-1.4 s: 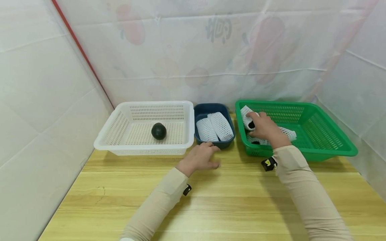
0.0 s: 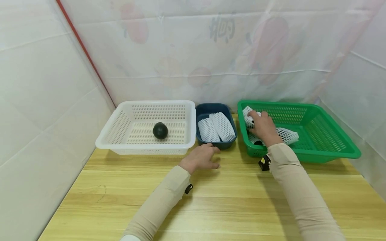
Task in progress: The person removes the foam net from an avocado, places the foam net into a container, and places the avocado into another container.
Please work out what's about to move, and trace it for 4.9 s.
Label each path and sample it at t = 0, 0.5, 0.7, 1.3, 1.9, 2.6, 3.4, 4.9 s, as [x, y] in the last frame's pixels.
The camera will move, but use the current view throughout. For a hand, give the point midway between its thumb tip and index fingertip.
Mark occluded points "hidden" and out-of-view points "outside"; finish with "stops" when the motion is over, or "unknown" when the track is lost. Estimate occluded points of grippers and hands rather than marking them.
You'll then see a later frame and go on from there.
dark green avocado: [252, 122] [255, 119] [255, 119] [256, 121] [248, 126] [233, 140] [225, 147] [217, 155]
white foam net: [250, 121] [254, 118] [254, 118] [255, 120] [248, 126] [232, 140] [225, 147] [217, 155]
left hand: [222, 161] [225, 158] [224, 159] [221, 160] [211, 160] [203, 160] [197, 163] [181, 163]
right hand: [254, 121] [257, 118] [257, 118] [260, 120] [252, 127] [235, 140] [228, 148] [223, 151]

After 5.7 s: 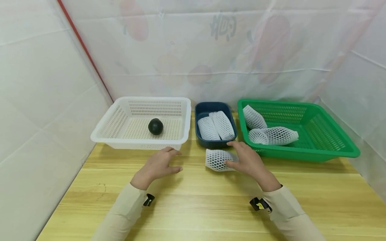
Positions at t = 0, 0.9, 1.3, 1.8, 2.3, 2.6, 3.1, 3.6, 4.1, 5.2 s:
dark green avocado: [220, 160] [221, 169] [222, 171] [222, 168] [222, 168] [222, 168] [221, 168] [219, 167] [214, 164] [210, 166]
white foam net: [220, 160] [221, 169] [223, 171] [223, 168] stops
left hand: [183, 164] [195, 171] [205, 173] [209, 172] [212, 173] [213, 173] [214, 173] [213, 171] [211, 166] [207, 165]
right hand: [229, 154] [229, 163] [230, 169] [228, 167] [227, 166] [228, 166] [232, 169] [231, 168] [234, 165] [234, 167]

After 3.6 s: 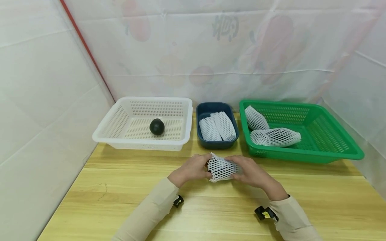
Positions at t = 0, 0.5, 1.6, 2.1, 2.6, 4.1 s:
dark green avocado: [220, 168] [215, 165] [211, 167] [211, 166] [209, 166] [204, 166]
left hand: [214, 172] [213, 167] [209, 166] [212, 167] [210, 167] [209, 169]

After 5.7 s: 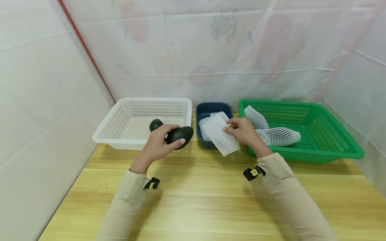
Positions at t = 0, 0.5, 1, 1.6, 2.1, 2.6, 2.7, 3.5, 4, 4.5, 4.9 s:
dark green avocado: [180, 137] [172, 126] [167, 124] [167, 124] [135, 136] stops
white foam net: [221, 134] [215, 129] [211, 122] stops
dark green avocado: [264, 137] [264, 137] [264, 137] [264, 137] [264, 137] [264, 137] [264, 137] [264, 137] [257, 137] stops
white foam net: [264, 136] [264, 136] [264, 136] [264, 136] [264, 136] [264, 136] [264, 136] [264, 136] [257, 137] stops
left hand: [183, 135] [174, 125] [169, 123] [169, 123] [171, 127] [194, 141] [198, 142] [215, 153] [221, 158] [221, 164] [222, 164]
right hand: [227, 126] [223, 121] [219, 116] [220, 122] [220, 128] [236, 130] [240, 130] [256, 128] [259, 131] unknown

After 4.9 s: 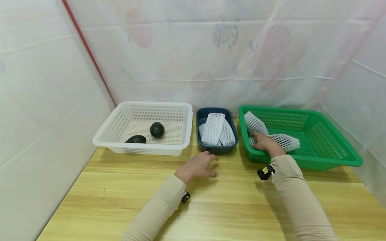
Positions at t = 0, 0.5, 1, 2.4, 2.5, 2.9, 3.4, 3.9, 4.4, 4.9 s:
dark green avocado: [255, 141] [257, 134] [256, 129] [243, 133] [241, 133] [235, 138] [228, 144] [222, 150] [217, 154] [213, 158]
white foam net: [254, 141] [257, 135] [256, 130] [242, 133] [241, 133] [235, 138] [228, 144] [221, 150] [216, 154] [213, 158]
left hand: [221, 169] [223, 162] [221, 162] [204, 164] [203, 165] [200, 165] [193, 166] [188, 167] [183, 167] [178, 166]
right hand: [255, 140] [257, 132] [258, 129] [248, 134] [246, 135] [240, 138] [232, 145] [226, 151] [222, 157] [218, 161]

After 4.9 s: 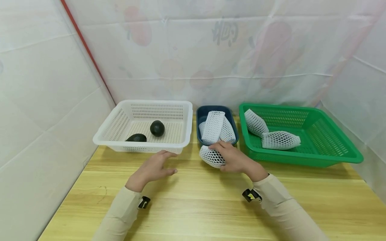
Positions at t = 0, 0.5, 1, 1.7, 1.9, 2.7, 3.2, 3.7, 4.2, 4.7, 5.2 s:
left hand: [178, 165] [174, 164] [174, 163] [180, 165] [185, 165] [199, 157] [200, 154] [205, 159] stops
right hand: [218, 159] [215, 161] [217, 160] [224, 159] [226, 159] [230, 159] stops

